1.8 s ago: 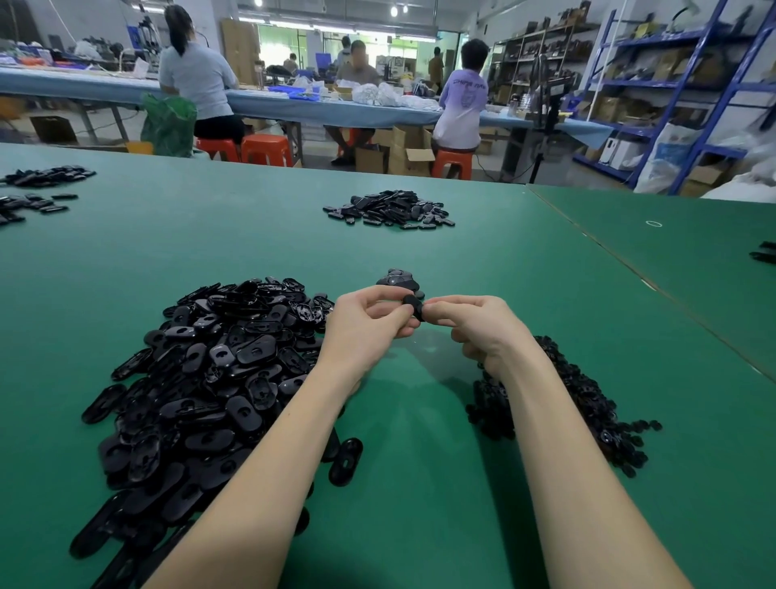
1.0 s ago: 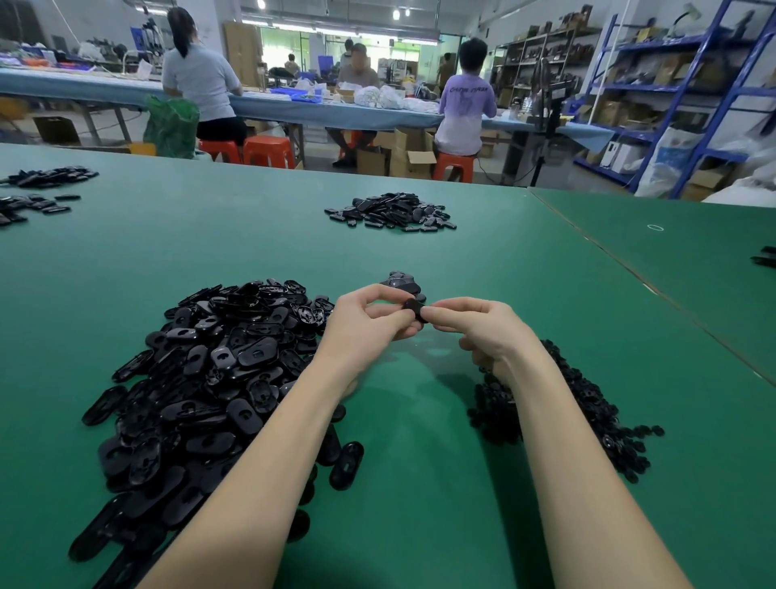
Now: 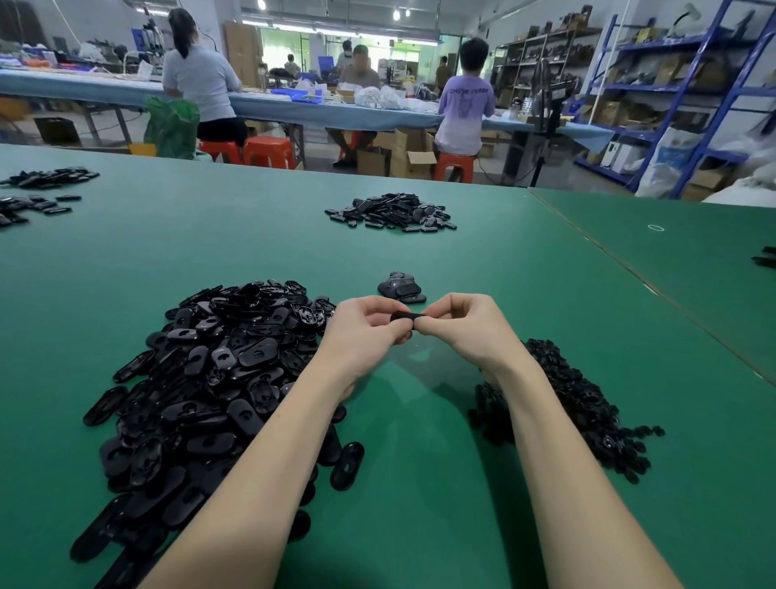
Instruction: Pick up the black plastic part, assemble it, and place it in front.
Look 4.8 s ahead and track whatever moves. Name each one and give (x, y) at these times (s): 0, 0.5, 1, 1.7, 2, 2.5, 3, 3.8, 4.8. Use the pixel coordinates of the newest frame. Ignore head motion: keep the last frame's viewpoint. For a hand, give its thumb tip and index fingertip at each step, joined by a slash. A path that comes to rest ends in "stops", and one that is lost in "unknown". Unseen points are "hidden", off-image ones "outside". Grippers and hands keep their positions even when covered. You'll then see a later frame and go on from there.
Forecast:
black oval plastic shell: (405, 317) (416, 314) (401, 279) stops
black oval plastic shell: hidden hidden hidden (326, 370) (326, 370) (328, 372) (417, 334) (421, 323) (419, 332)
left hand: (407, 327)/(407, 316) (411, 327)/(416, 306) (407, 275)/(400, 270) (368, 290)/(372, 298) (338, 334)/(352, 335) (336, 364)/(345, 361) (422, 321)/(428, 318) (420, 339)/(426, 307) (409, 337)/(410, 319)
right hand: (414, 323)/(426, 323) (426, 308)/(431, 306) (437, 314)/(437, 318) (405, 337)/(407, 341) (391, 348)/(393, 350) (393, 348)/(393, 352) (437, 341)/(440, 349) (466, 389)/(483, 377) (456, 368)/(451, 369)

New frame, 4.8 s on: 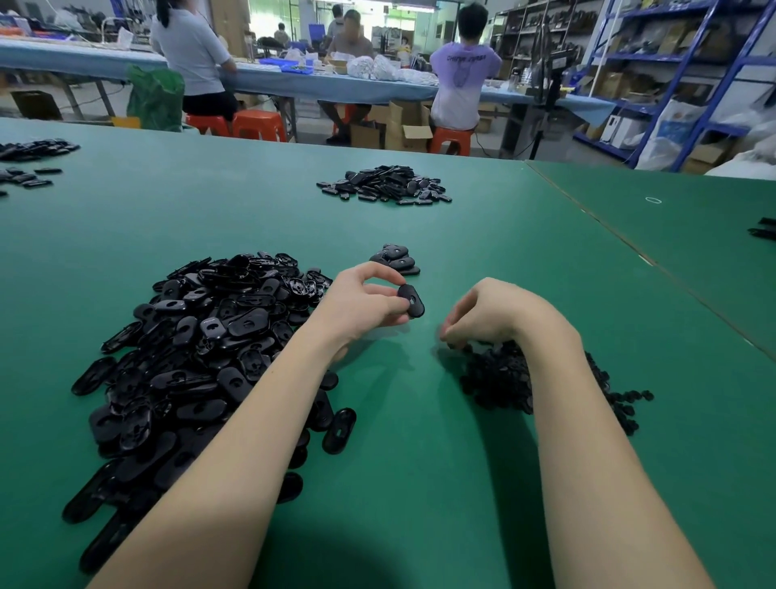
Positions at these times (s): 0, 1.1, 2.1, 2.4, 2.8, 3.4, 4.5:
black oval plastic shell: (411, 301) (410, 272) (403, 283) (403, 284) (403, 278) (392, 254) (394, 252)
small round black plastic insert: (444, 336) (415, 274) hidden hidden hidden hidden hidden
left hand: (401, 307)/(402, 288) (412, 282)/(411, 262) (404, 294)/(397, 281) (406, 290)/(400, 278) (396, 286)/(394, 276) (399, 246)/(386, 239) (368, 265)/(368, 278)
right hand: (449, 337)/(444, 338) (419, 277)/(421, 274) (411, 287)/(418, 288) (413, 289)/(418, 290) (433, 277)/(432, 283) (437, 274)/(431, 281) (332, 378)/(333, 364)

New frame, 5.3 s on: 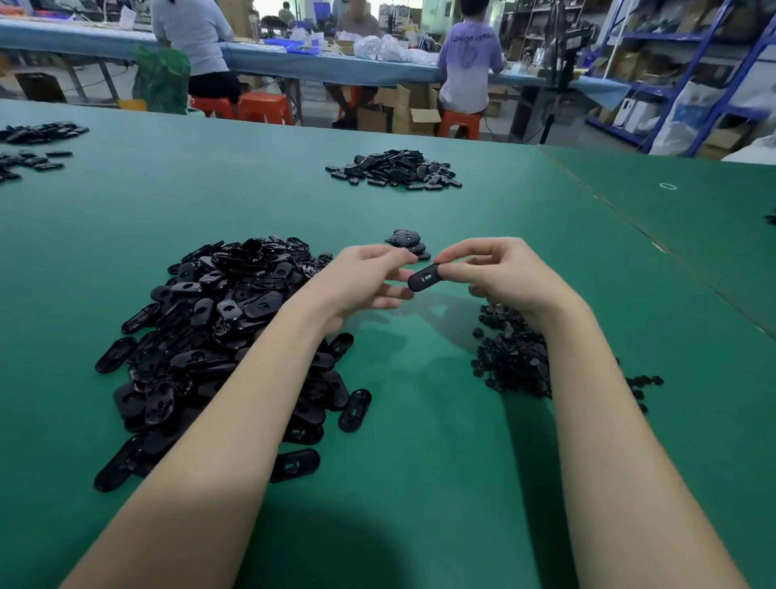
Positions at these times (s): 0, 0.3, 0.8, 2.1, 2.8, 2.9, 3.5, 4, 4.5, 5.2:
black oval plastic shell: (424, 278) (429, 282) (426, 285) (431, 287) (430, 287) (431, 287) (429, 283) (428, 278) (429, 277) (426, 262)
small round black plastic insert: hidden hidden hidden hidden (471, 312) (469, 305) (442, 279) (436, 275) (433, 276) hidden
left hand: (407, 255)/(417, 264) (415, 285)/(425, 278) (412, 289)/(422, 283) (417, 290)/(426, 285) (418, 290)/(429, 284) (418, 290)/(429, 284) (418, 283)/(429, 278) (417, 287)/(428, 274) (421, 286)/(431, 274) (415, 266)/(426, 257)
right hand: (439, 270)/(438, 267) (462, 298)/(466, 301) (475, 325)/(469, 316) (473, 323)/(480, 307) (476, 311)/(472, 308) (471, 305)/(472, 304) (444, 285)/(444, 279) (442, 275)/(434, 276) (432, 274)/(446, 271) (431, 257)/(425, 264)

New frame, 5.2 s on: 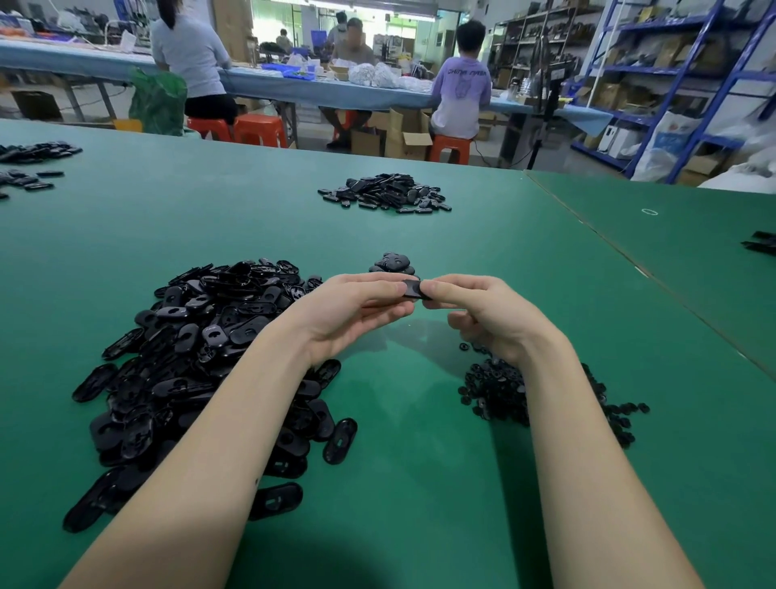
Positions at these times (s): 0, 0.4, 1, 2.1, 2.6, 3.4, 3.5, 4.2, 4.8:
black oval plastic shell: (413, 289) (417, 293) (411, 299) (394, 265) (400, 271) hidden hidden hidden hidden
black oval plastic shell: (326, 373) (326, 373) (326, 373) (326, 373) (327, 373) (327, 372) (328, 370) (407, 308) (408, 302)
left hand: (403, 293)/(414, 284) (405, 293)/(414, 285) (409, 308)/(410, 301) (396, 270)/(382, 265) (402, 276)/(394, 271) (384, 268)/(385, 288) (386, 270)/(387, 291) (412, 303)/(417, 299) (400, 317)/(412, 291)
right hand: (418, 285)/(413, 291) (423, 289)/(419, 297) (418, 307)/(421, 309) (430, 293)/(429, 300) (422, 303)/(420, 310) (337, 368)/(330, 354) (338, 369)/(337, 357) (439, 318)/(441, 315) (466, 338)/(478, 324)

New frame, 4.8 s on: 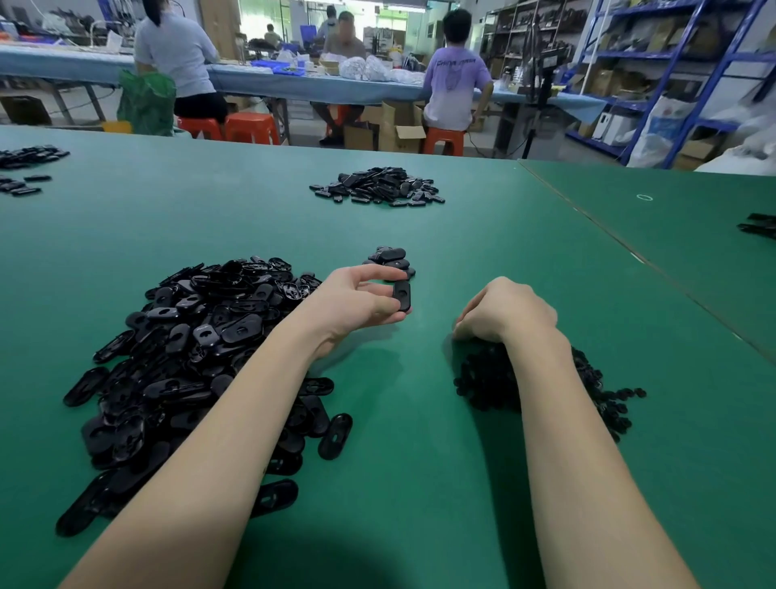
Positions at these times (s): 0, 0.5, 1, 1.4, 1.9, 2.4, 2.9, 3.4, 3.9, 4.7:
black oval plastic shell: (401, 295) (397, 289) (401, 277) (402, 271) (404, 272) (403, 271) (396, 280) (398, 276) (396, 278) (396, 271)
small round black plastic insert: hidden (458, 327) (411, 280) (408, 273) (408, 273) hidden hidden hidden hidden hidden
left hand: (393, 310)/(405, 284) (398, 302)/(401, 277) (389, 276)/(393, 268) (393, 267)/(398, 268) (398, 269)/(402, 271) (395, 266)/(398, 266) (398, 288)/(397, 278) (399, 287)/(398, 274) (396, 290)/(396, 278) (397, 262)/(392, 261)
right hand: (461, 329)/(472, 315) (465, 327)/(469, 316) (417, 285)/(411, 282) (413, 275)/(413, 274) (417, 274)/(413, 273) (408, 274)/(409, 276) (405, 289)/(413, 287) (406, 285)/(416, 284) (399, 286)/(413, 287) (413, 299)/(413, 306)

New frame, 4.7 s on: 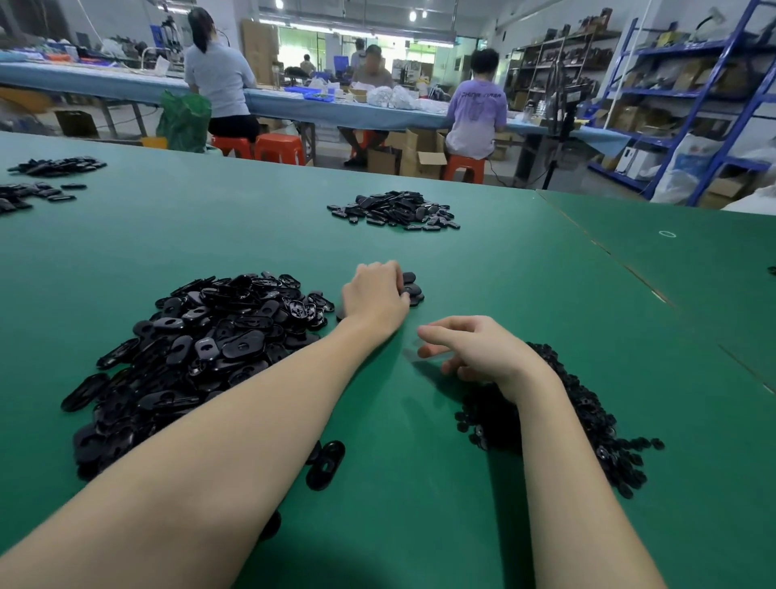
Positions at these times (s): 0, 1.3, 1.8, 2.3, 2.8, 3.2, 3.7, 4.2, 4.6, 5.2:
black oval plastic shell: hidden (319, 310) (381, 299) (427, 330) (422, 330) (421, 332) (420, 338) (423, 333) (420, 328) (415, 326)
small round black plastic insert: hidden hidden hidden hidden hidden (469, 353) (469, 352) (456, 326) (427, 325) (418, 324)
left hand: (406, 287)/(400, 285) (323, 311)/(324, 306) (390, 294)/(394, 296) (416, 337)/(427, 320) (415, 342)/(422, 323) (411, 343)/(420, 327) (407, 350)/(416, 335) (411, 345)/(419, 331) (407, 336)/(418, 324) (406, 328)/(416, 320)
right hand: (418, 326)/(418, 333) (407, 335)/(412, 342) (423, 328)/(424, 335) (483, 353)/(476, 351) (472, 361)/(471, 354) (483, 348)/(476, 349) (485, 338)/(465, 341) (458, 324)/(454, 327) (430, 322)/(431, 326) (421, 319)/(425, 318)

